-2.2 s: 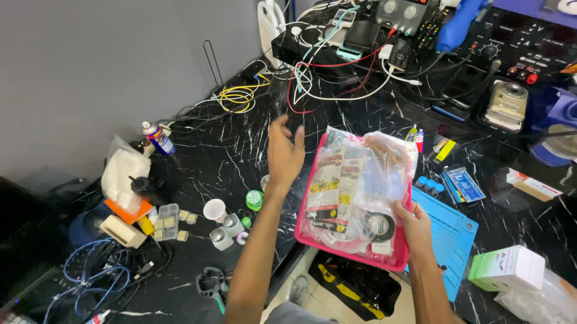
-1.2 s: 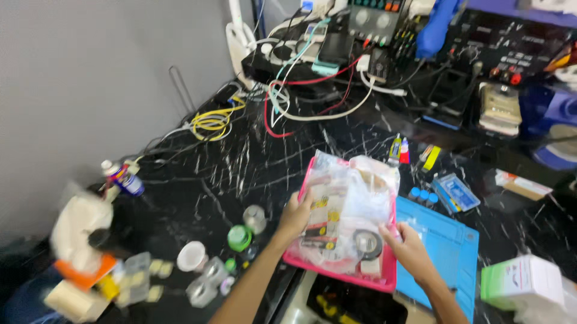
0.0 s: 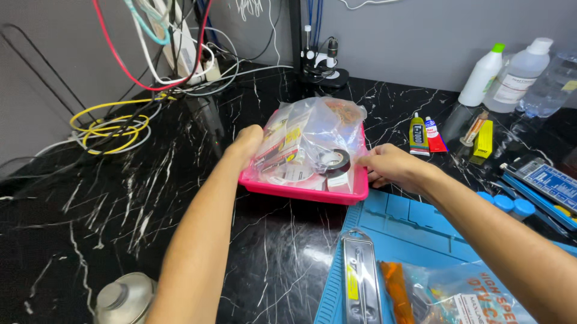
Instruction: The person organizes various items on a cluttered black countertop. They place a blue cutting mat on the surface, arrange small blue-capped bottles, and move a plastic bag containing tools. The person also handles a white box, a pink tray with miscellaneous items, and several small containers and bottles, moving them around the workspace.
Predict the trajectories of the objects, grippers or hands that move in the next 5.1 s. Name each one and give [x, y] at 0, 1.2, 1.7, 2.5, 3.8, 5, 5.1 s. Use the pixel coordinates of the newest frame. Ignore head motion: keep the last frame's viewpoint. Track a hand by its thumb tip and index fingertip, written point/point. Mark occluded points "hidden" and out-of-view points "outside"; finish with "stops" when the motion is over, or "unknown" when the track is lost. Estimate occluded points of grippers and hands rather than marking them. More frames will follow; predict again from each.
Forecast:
pink tray of supplies: [308, 151] [297, 112] [299, 108] [291, 119] stops
left hand: [264, 137]/[265, 141] [247, 117]/[246, 111] [284, 126]/[250, 110] [267, 170]/[260, 163] outside outside outside
right hand: [353, 160]/[358, 168] [324, 115]/[329, 122] [316, 139]/[327, 127] [252, 187]/[258, 172] unknown

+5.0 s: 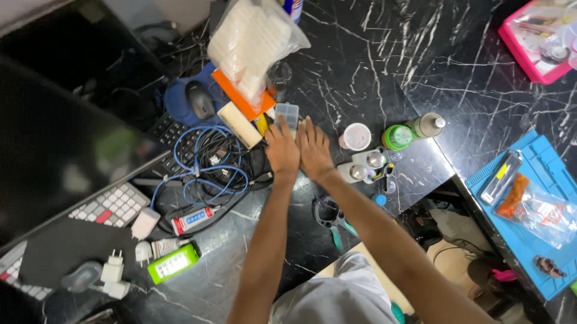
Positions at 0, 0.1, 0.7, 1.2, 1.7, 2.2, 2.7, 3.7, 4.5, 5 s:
clear plastic compartment box: [286, 120] [286, 121] [292, 120] [358, 95] [497, 142] [491, 125] [486, 131] stops
bunch of small cream-colored cases: [304, 129] [303, 133] [319, 155] [335, 178] [514, 156] [512, 147] [511, 139] stops
white cup with pink dots: [356, 138] [356, 138] [356, 138] [356, 138] [356, 138] [356, 138] [356, 138] [417, 127] [504, 93] outside
square pump bottle with metal cap: [352, 172] [352, 172] [352, 172] [352, 172] [352, 172] [352, 172] [352, 172] [374, 149] [398, 124] [424, 109]
square pump bottle with metal cap: [370, 160] [370, 160] [370, 160] [370, 160] [370, 160] [370, 160] [370, 160] [396, 151] [420, 119] [452, 104]
small green-lidded jar: [401, 135] [401, 135] [401, 135] [401, 135] [401, 135] [401, 135] [401, 135] [400, 135] [460, 99] [464, 93]
left hand: [297, 131]/[279, 117] [298, 131]/[279, 116] [304, 130]/[285, 111] [366, 116]/[349, 84] [499, 159]/[498, 131] [489, 141]/[494, 116] [482, 145]/[453, 113] [400, 167]/[371, 119] [428, 135]/[405, 103] [444, 119]/[429, 89]
right hand: [298, 142]/[300, 122] [298, 144]/[300, 126] [293, 160]/[307, 151] [320, 174]/[326, 172] [495, 149]/[493, 158] [500, 133]/[514, 131] [462, 147]/[489, 118] [401, 154]/[404, 127] [460, 110]/[474, 94] [464, 106]/[479, 92]

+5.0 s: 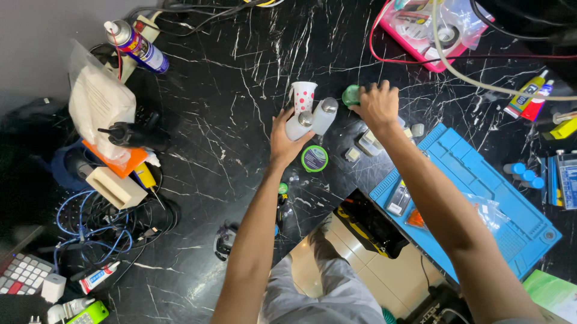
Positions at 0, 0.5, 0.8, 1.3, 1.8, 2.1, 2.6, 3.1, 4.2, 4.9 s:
white cup with pink dots: [304, 95] [298, 75] [298, 75] [298, 75] [267, 102] [297, 93] stops
square pump bottle with metal cap: [299, 125] [308, 119] [309, 117] [324, 114] stops
square pump bottle with metal cap: [325, 115] [332, 101] [332, 102] [350, 122] stops
round lime-green tub: [314, 158] [314, 158] [314, 158] [314, 158] [312, 160] [333, 147] [338, 144] stops
small bottle with green cap: [282, 189] [282, 189] [282, 189] [282, 189] [282, 189] [282, 189] [282, 189] [281, 186] [390, 172] [392, 158]
bunch of small items with yellow-black tool and purple spool: [282, 201] [282, 201] [282, 201] [282, 201] [282, 201] [282, 201] [282, 201] [282, 201] [348, 184] [360, 173]
left hand: [315, 134]/[292, 107] [324, 129]/[297, 102] [318, 129]/[304, 111] [328, 126]/[318, 106] [288, 98]/[251, 89] [310, 101]/[297, 96] [272, 149]/[264, 116] [292, 227]/[261, 195] [350, 193]/[348, 179] [388, 186]/[386, 163]
right hand: [353, 110]/[364, 93] [330, 112]/[330, 91] [334, 116]/[342, 88] [341, 132]/[367, 113] [305, 176]/[306, 150] [329, 161]/[340, 137] [310, 176]/[304, 160] [283, 192]/[276, 189] [384, 175]/[391, 168] [398, 174]/[401, 161]

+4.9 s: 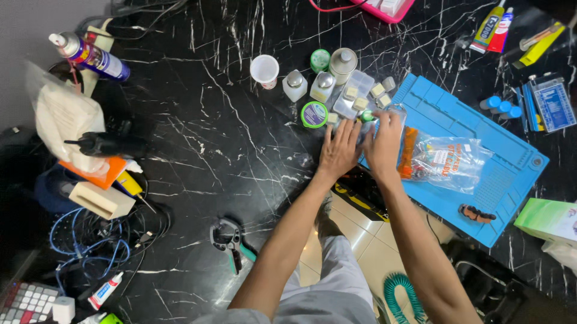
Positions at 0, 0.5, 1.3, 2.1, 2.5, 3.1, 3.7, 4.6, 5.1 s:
small clear round container: hidden [296, 164] [330, 157] [357, 131] stops
beige rectangular box: [101, 201] [101, 201] [101, 201] [101, 201] [98, 195] [111, 193] [246, 155] [196, 172] [215, 158]
black bottle with nozzle: [108, 145] [108, 145] [108, 145] [108, 145] [108, 145] [132, 143] [284, 147] [250, 156] [249, 111]
left hand: [366, 144]/[359, 122] [264, 179]/[264, 170] [321, 165]/[323, 158] [167, 184]/[156, 179] [110, 196]/[56, 206] [107, 208]/[67, 206] [252, 171]/[226, 164] [146, 152]/[134, 150] [217, 158]/[193, 144]
right hand: [373, 130]/[373, 116] [289, 171]/[293, 161] [330, 151]/[332, 150] [209, 158]/[209, 152] [108, 172]/[110, 136] [111, 164]/[117, 134] [264, 155]/[288, 133] [210, 155]/[219, 140] [230, 118]/[241, 90]

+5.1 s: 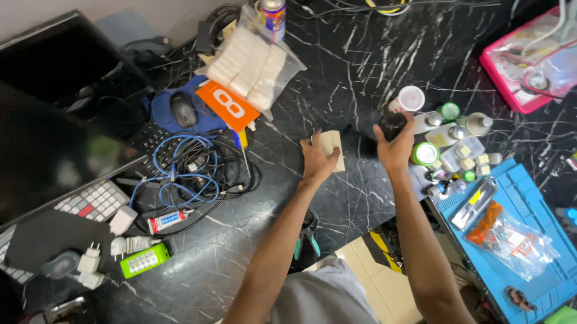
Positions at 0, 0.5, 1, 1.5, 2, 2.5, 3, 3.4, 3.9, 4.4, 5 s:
beige rectangular box: [330, 150] [362, 163] stops
black bottle with nozzle: [391, 127] [408, 124] [404, 123] [401, 122] [397, 121] [390, 122] stops
flat orange box with white 8: [227, 104] [227, 104] [227, 104] [227, 104] [227, 104] [221, 99] [230, 111] [245, 140] [324, 130] [355, 137] [350, 98]
plastic bag of white wipes: [254, 67] [254, 67] [254, 67] [254, 67] [254, 67] [254, 67] [255, 72] [311, 90] [305, 93] [312, 88] [302, 89]
left hand: [336, 152]/[320, 130] [355, 154]/[344, 141] [363, 124]/[368, 114] [421, 119]/[418, 108] [416, 126]/[413, 102] [229, 104]/[203, 102] [234, 113]/[231, 111] [247, 149]/[240, 143] [323, 138]/[315, 129] [322, 99]/[289, 118] [326, 121]/[315, 110]
right hand: [375, 126]/[404, 109] [389, 122]/[427, 114] [389, 123]/[426, 114] [390, 125]/[414, 111] [383, 137]/[405, 126] [284, 94]/[298, 95] [268, 94]/[276, 98] [322, 110]/[327, 110] [320, 124]/[318, 121] [354, 130]/[352, 132] [350, 87]/[341, 91]

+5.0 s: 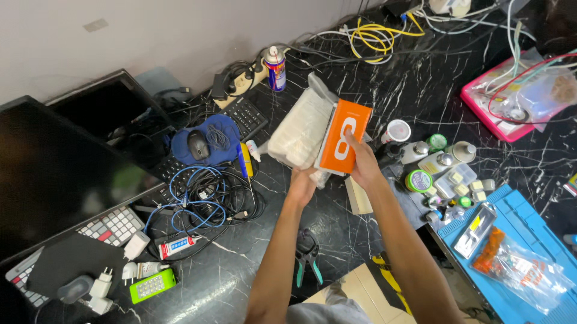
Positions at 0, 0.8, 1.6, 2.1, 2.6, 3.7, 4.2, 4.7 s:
flat orange box with white 8: [345, 137] [376, 81] [428, 86] [368, 99] [338, 118] hidden hidden hidden
plastic bag of white wipes: [305, 131] [345, 89] [393, 81] [400, 80] [400, 80] hidden hidden hidden
gray computer mouse: [75, 290] [75, 290] [75, 290] [75, 290] [75, 290] [68, 283] [94, 273] [92, 288]
black mouse pad: [72, 264] [72, 264] [72, 264] [72, 264] [72, 264] [72, 264] [77, 253] [77, 258]
left hand: [326, 157]/[317, 148] [346, 99]/[314, 103] [403, 115]/[401, 100] [353, 119]/[346, 117] [330, 130]/[329, 130] [80, 266]/[51, 293] [91, 264]/[69, 290] [94, 280]/[83, 286]
right hand: [345, 128]/[338, 131] [375, 72]/[377, 77] [427, 79]/[432, 86] [364, 96]/[370, 93] [329, 119]/[336, 108] [135, 265]/[131, 254] [96, 254]/[85, 236] [95, 254]/[86, 236]

